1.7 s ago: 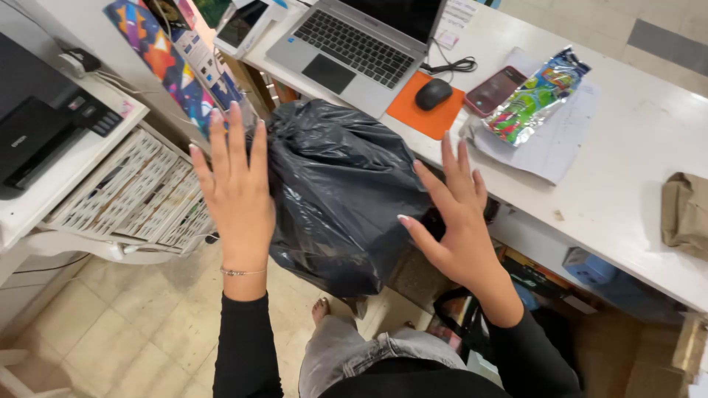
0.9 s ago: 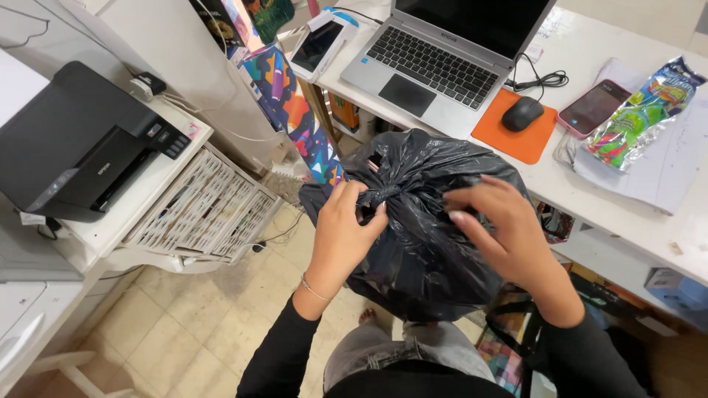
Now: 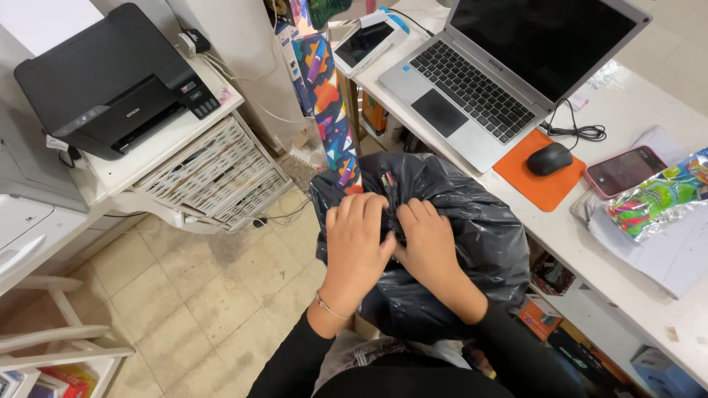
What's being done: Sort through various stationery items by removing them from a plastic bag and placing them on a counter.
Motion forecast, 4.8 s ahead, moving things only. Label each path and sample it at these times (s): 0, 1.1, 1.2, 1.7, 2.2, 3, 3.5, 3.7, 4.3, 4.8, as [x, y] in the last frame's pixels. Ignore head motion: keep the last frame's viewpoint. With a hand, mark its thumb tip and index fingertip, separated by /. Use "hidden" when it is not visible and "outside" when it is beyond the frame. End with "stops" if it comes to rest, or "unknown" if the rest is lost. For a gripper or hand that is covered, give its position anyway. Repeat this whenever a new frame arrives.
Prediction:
left hand: [388, 233]/[386, 210] [379, 229]/[384, 219] [381, 229]/[381, 221] [372, 226]/[382, 224] [391, 224]/[387, 228] [390, 224]/[394, 219] [394, 225]/[395, 215] [393, 228]/[393, 228] [405, 230]/[406, 218] [397, 230]/[401, 218]
right hand: [395, 236]/[400, 219] [391, 246]/[391, 231] [392, 240]/[399, 236] [399, 234]/[401, 235] [391, 244]/[404, 245] [399, 229]/[402, 224] [402, 238]/[410, 236] [405, 238]/[415, 241] [417, 227]/[422, 239] [406, 243]/[419, 241]

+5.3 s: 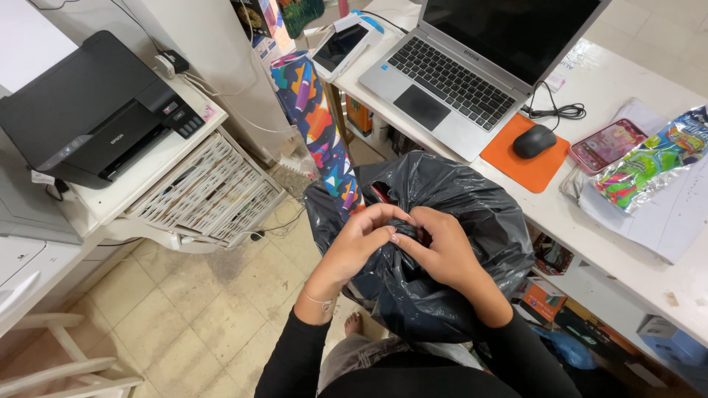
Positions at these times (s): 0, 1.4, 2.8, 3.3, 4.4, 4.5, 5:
left hand: [399, 226]/[415, 208] [392, 233]/[387, 235] [385, 237]/[381, 236] [396, 232]/[384, 214] [403, 262]/[382, 205] [394, 268]/[379, 213] [381, 270]/[379, 266]
right hand: [395, 236]/[415, 237] [437, 238]/[436, 221] [405, 244]/[425, 238] [409, 240]/[410, 191] [414, 246]/[398, 226] [413, 242]/[404, 224] [414, 219]/[409, 219]

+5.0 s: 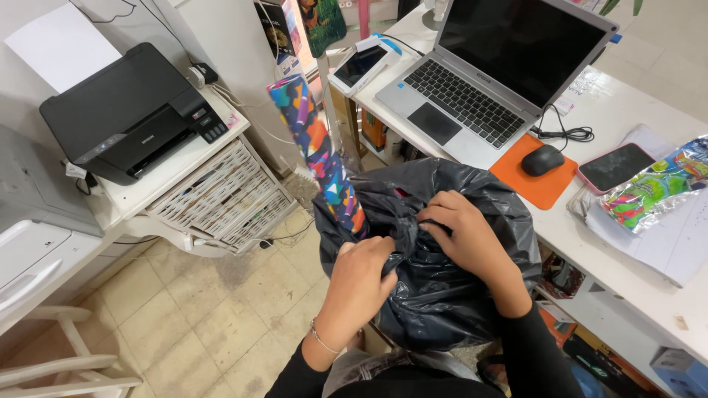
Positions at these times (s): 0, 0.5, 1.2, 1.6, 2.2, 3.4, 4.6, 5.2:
left hand: [388, 269]/[386, 265] [381, 284]/[414, 276] [384, 312]/[412, 305] [374, 325]/[366, 323] [399, 313]/[408, 311] [397, 306]/[418, 240] [428, 319]/[465, 303] [396, 298]/[435, 296]
right hand: [422, 222]/[417, 222] [431, 230]/[411, 220] [442, 241]/[445, 211] [414, 261]/[423, 198] [408, 253]/[401, 233] [428, 255]/[411, 196] [411, 260]/[394, 230] [445, 286]/[434, 216]

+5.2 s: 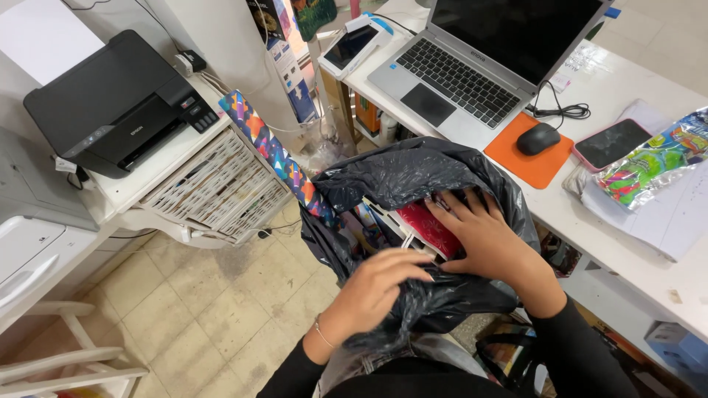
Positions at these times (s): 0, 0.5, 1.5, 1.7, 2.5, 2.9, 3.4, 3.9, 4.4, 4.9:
black plastic bag: [420, 234] [420, 231] [400, 229] stops
colorful wrapping paper roll: [279, 157] [279, 157] [277, 163] [309, 158] [512, 321] [481, 359] [475, 367] [367, 290] [339, 312] [336, 311]
left hand: [391, 282]/[429, 279] [378, 245]/[392, 239] [327, 202]/[315, 196] [343, 225]/[335, 202] [395, 313]/[395, 267] [386, 288]/[392, 253] [322, 245]/[329, 222] [335, 292]/[335, 268] [335, 279]/[344, 276] [350, 300]/[349, 274]
right hand: [441, 270]/[428, 200] [378, 269]/[374, 237] [334, 247]/[345, 202] [345, 233]/[358, 211] [537, 281]/[599, 276] [633, 390]/[623, 355] outside/[632, 380] [401, 283]/[526, 311] [383, 293]/[374, 284] [377, 292]/[365, 279]

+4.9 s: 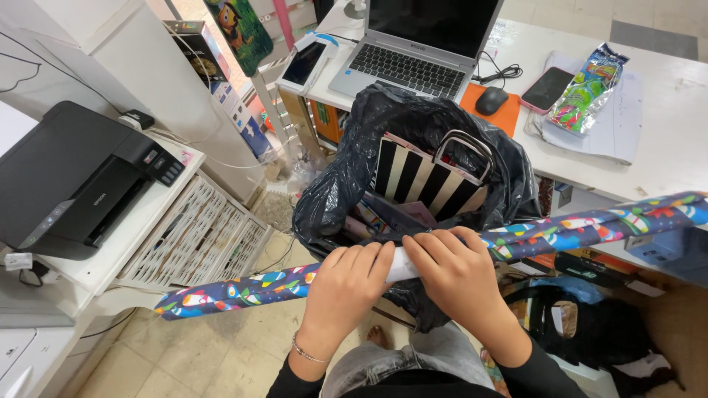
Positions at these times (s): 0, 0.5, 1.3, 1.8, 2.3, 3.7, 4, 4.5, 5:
colorful wrapping paper roll: [405, 263] [388, 263] [386, 276] [389, 289] [400, 288] [412, 263] [409, 245] [389, 275] [388, 275]
left hand: [396, 271]/[389, 244] [388, 287]/[353, 268] [361, 260]/[365, 276] [362, 295]/[358, 286] [373, 267]/[375, 260] [365, 291]/[345, 259] [363, 289]/[360, 251] [348, 283]/[347, 283] [350, 254]/[355, 275]
right hand: [424, 248]/[407, 242] [402, 252]/[397, 247] [420, 272]/[409, 272] [401, 286]/[393, 279] [404, 295]/[400, 271] [414, 238]/[419, 246] [398, 233]/[405, 248] [385, 263]/[387, 273] [392, 275]/[396, 267]

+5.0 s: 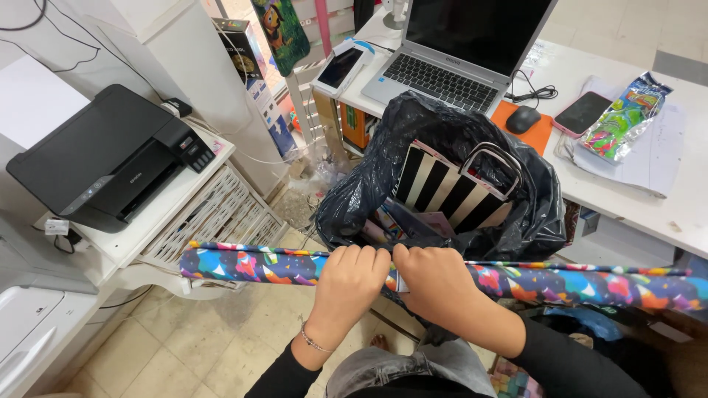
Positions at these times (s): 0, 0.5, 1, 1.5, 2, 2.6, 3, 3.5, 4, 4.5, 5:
colorful wrapping paper roll: [407, 274] [411, 285] [441, 265] [582, 227] outside outside outside outside stops
left hand: [369, 252]/[372, 273] [368, 286]/[377, 283] [400, 283]/[407, 251] [500, 286]/[505, 239] outside outside outside [630, 213]/[639, 179] [535, 226]/[540, 196] [434, 244]/[446, 212] [408, 252]/[418, 223]
right hand: [406, 279]/[412, 272] [411, 285]/[404, 280] [426, 258]/[429, 250] [586, 221]/[568, 223] outside outside outside [628, 224]/[616, 192] [537, 220]/[521, 197] [448, 243]/[443, 212] [413, 255]/[417, 221]

